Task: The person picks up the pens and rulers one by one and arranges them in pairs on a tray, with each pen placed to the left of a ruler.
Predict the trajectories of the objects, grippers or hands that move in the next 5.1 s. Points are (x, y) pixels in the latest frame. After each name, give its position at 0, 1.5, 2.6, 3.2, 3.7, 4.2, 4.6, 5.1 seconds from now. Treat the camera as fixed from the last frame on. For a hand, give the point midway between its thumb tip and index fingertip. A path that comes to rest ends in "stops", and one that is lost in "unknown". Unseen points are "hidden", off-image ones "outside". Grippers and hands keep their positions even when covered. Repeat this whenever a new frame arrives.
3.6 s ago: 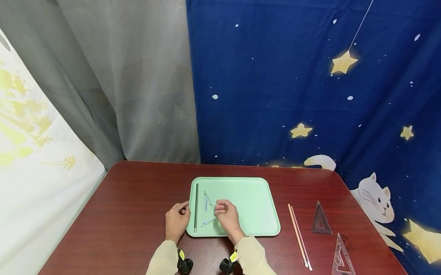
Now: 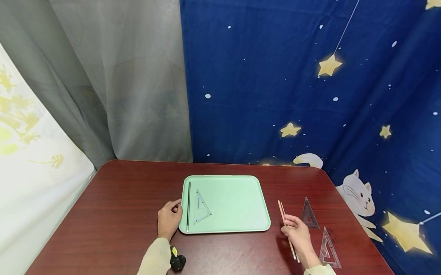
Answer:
pink pencil: (289, 230) (289, 230) (290, 230) (287, 227) (283, 225) (278, 223) (275, 222) (269, 220)
right hand: (281, 224) (290, 243) (290, 243) (287, 239) (282, 239) (277, 237) (274, 236) (268, 233)

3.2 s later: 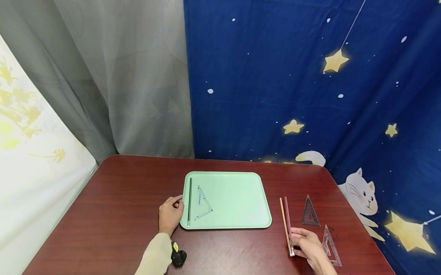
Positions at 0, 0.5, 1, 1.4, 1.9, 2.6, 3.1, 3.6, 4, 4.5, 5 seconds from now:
pink pencil: (289, 225) (284, 223) (279, 221) (277, 220) (271, 218) (261, 213) (252, 210) (245, 206) (240, 204) (235, 201) (228, 201)
right hand: (288, 237) (283, 236) (278, 235) (275, 234) (269, 230) (258, 226) (250, 222) (242, 218) (238, 215) (232, 212) (225, 212)

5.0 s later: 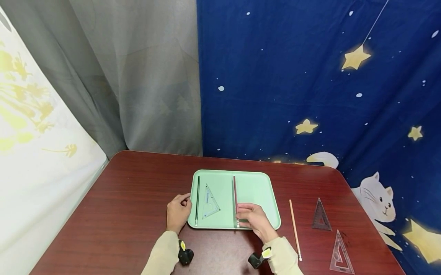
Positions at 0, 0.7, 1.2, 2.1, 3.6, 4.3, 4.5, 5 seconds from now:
pink pencil: (236, 201) (228, 201) (226, 201) stops
right hand: (233, 212) (225, 213) (221, 211) (219, 212) (225, 214) (238, 215) (242, 215) (251, 218)

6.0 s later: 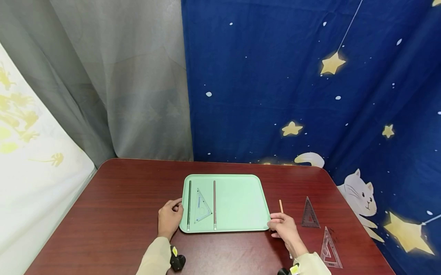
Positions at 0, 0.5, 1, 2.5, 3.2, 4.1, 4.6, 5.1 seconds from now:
clear triangle ruler with black markings: (329, 251) (329, 251) (329, 251) (329, 251) (328, 249) (320, 254) (312, 253) (303, 248)
right hand: (266, 222) (276, 226) (287, 232) (311, 246) (319, 251) (316, 251) (313, 250) (305, 244)

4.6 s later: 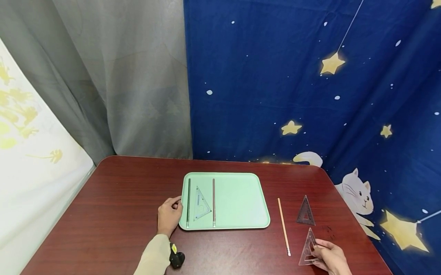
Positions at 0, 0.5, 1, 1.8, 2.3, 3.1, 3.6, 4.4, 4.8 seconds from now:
clear triangle ruler with black markings: (310, 251) (301, 245) (293, 240) (280, 232) (275, 228) (266, 223) (261, 220) (250, 210) (245, 206)
right hand: (311, 248) (303, 241) (295, 236) (282, 228) (277, 224) (267, 218) (264, 217) (253, 209) (247, 204)

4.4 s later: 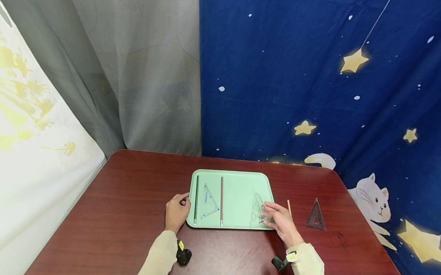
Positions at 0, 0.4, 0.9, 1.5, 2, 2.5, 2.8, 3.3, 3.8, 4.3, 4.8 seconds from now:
clear triangle ruler with black markings: (259, 212) (253, 207) (243, 203) (237, 203) stops
right hand: (262, 210) (256, 205) (244, 202) (238, 200) (237, 201) (235, 200) (236, 200) (237, 205) (239, 206) (244, 206) (251, 208)

